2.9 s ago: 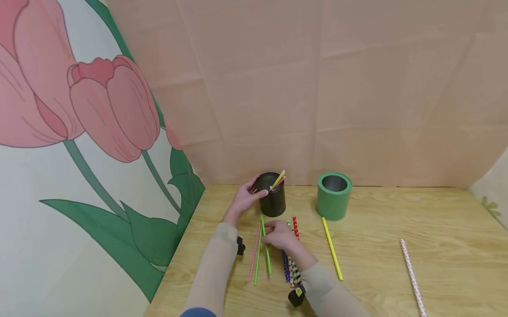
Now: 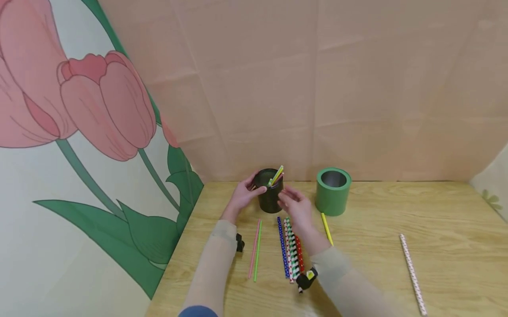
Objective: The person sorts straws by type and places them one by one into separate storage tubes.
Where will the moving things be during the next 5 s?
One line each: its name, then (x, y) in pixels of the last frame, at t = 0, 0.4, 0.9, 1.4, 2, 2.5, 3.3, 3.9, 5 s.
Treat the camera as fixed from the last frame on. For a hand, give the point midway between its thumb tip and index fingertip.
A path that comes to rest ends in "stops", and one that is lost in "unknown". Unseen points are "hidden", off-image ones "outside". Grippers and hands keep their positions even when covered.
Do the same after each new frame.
thin green straw: (258, 251) (258, 251) (258, 251) (258, 252) (263, 247) (265, 245) (265, 245) (266, 247) (290, 208)
right hand: (290, 191) (267, 232) (267, 239) (269, 242) (273, 236) (274, 234) (274, 234) (275, 235) (301, 197)

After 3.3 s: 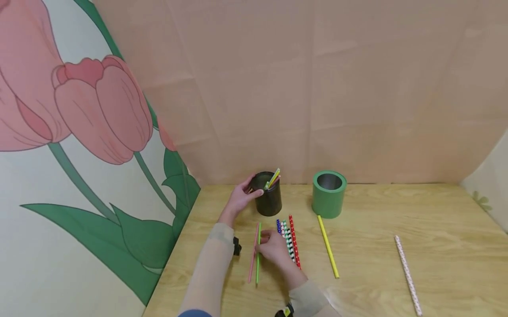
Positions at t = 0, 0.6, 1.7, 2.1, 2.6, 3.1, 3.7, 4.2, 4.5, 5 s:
thin green straw: (259, 253) (259, 255) (285, 216) (299, 172) (287, 169) (283, 171) (272, 177) stops
right hand: (268, 242) (268, 243) (295, 206) (309, 167) (297, 163) (291, 167) (288, 174) (291, 171) (293, 174) (296, 185)

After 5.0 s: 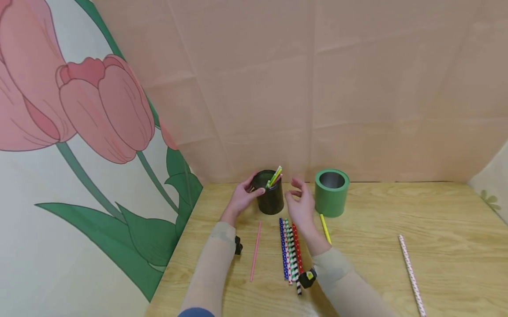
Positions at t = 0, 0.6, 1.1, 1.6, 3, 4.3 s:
right hand: (299, 185) (290, 201) (275, 219) (269, 230) (270, 238) (271, 230)

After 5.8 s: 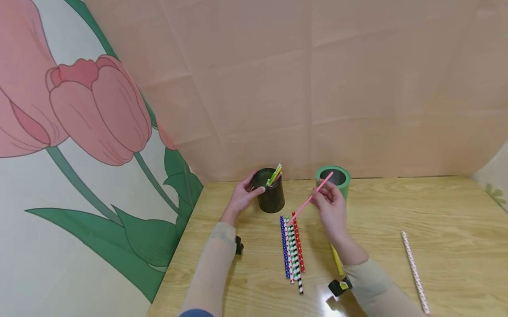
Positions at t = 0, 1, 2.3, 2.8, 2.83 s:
thin pink straw: (310, 198) (297, 166) (276, 174) stops
right hand: (326, 186) (312, 160) (303, 166) (329, 170) (329, 170)

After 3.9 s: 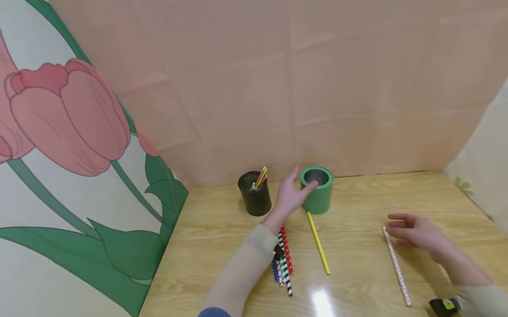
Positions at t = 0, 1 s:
right hand: (399, 223) (397, 241)

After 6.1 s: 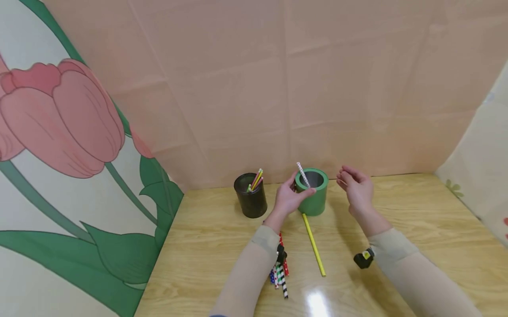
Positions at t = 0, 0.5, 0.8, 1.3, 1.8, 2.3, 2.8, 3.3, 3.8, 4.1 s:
right hand: (352, 169) (349, 184) (341, 199) (335, 213) (328, 223) (325, 227) (324, 232) (320, 235) stops

